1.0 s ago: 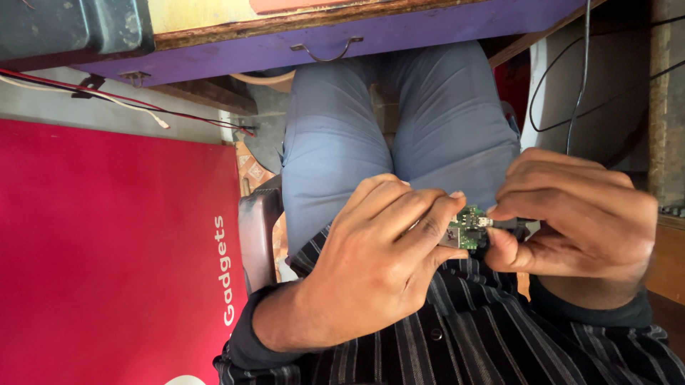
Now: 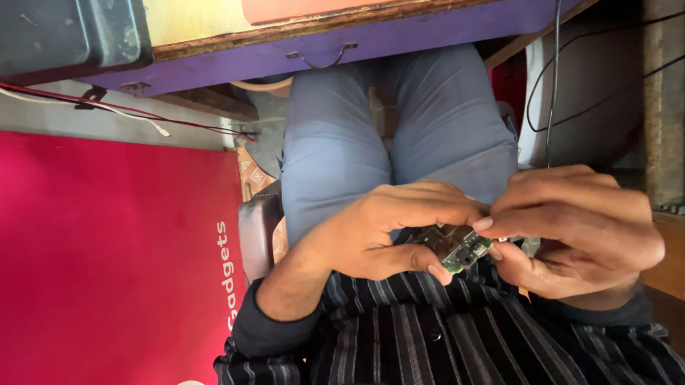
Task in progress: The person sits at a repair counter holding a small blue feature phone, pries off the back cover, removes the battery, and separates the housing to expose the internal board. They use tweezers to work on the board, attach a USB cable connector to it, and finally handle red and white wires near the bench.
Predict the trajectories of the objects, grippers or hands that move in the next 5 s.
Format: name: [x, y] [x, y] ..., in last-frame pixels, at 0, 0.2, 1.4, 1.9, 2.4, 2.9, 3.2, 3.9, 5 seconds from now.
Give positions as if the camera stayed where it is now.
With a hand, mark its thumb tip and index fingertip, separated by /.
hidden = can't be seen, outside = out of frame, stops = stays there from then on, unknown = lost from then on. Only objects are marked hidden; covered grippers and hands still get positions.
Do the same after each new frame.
green phone circuit board: [454, 246] [452, 249] [436, 209] [445, 248] [462, 272] [462, 266] [456, 244] [445, 209] [433, 194]
black USB cable: [510, 240] [514, 247] [504, 198] [510, 203] [530, 221] [526, 218] [531, 212] [525, 206] [475, 179]
left hand: [441, 272]/[474, 219] [436, 282]/[472, 229] [452, 244]/[441, 183] [448, 308]/[432, 203] [446, 324]/[452, 223] [448, 319]/[451, 218] [435, 277]/[453, 205] [454, 252]/[442, 168] [430, 215]/[438, 145]
right hand: [487, 238]/[496, 215] [482, 252]/[493, 223] [480, 237]/[469, 176] [482, 234]/[463, 183] [520, 260]/[484, 202] [513, 252]/[486, 199] [503, 230]/[500, 195] [484, 208]/[496, 181] [484, 182]/[489, 159]

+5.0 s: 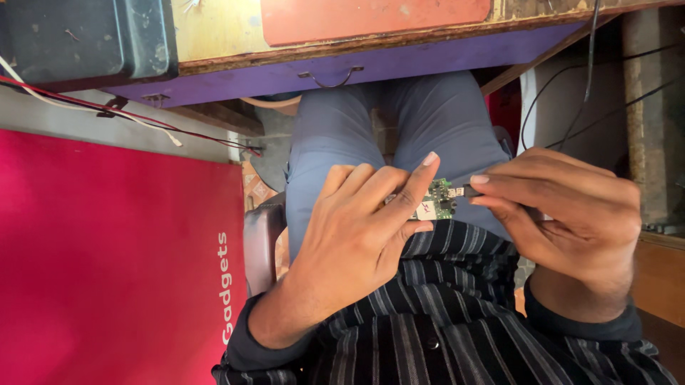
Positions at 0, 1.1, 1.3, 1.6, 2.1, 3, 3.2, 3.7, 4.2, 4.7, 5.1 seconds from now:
green phone circuit board: [430, 203] [430, 205] [430, 205] [437, 207] [441, 208] [439, 179] [416, 63] [408, 40] [400, 5] stops
black USB cable: [470, 191] [469, 191] [466, 192] [466, 199] [465, 201] [472, 168] [471, 43] [456, 39] [464, 17] stops
red, black and white wires: [112, 111] [112, 111] [112, 111] [112, 111] [112, 111] [112, 111] [112, 111] [112, 111] outside [148, 119] [167, 92]
left hand: [427, 223]/[436, 157] [427, 226]/[435, 160] [427, 226]/[435, 162] [429, 225]/[439, 170] [432, 226]/[444, 173] [428, 195]/[440, 139] [408, 95]/[417, 30] outside [64, 39]/outside [227, 157]/[237, 157] [227, 159]/[249, 163]
right hand: [479, 194]/[483, 172] [479, 193]/[479, 175] [479, 197]/[474, 174] [496, 206]/[474, 184] [492, 202]/[474, 184] [481, 188]/[487, 148] [534, 141]/[584, 87] [430, 96]/[443, 64] [452, 28]/outside [310, 202]/[295, 149] [266, 233]/[277, 227]

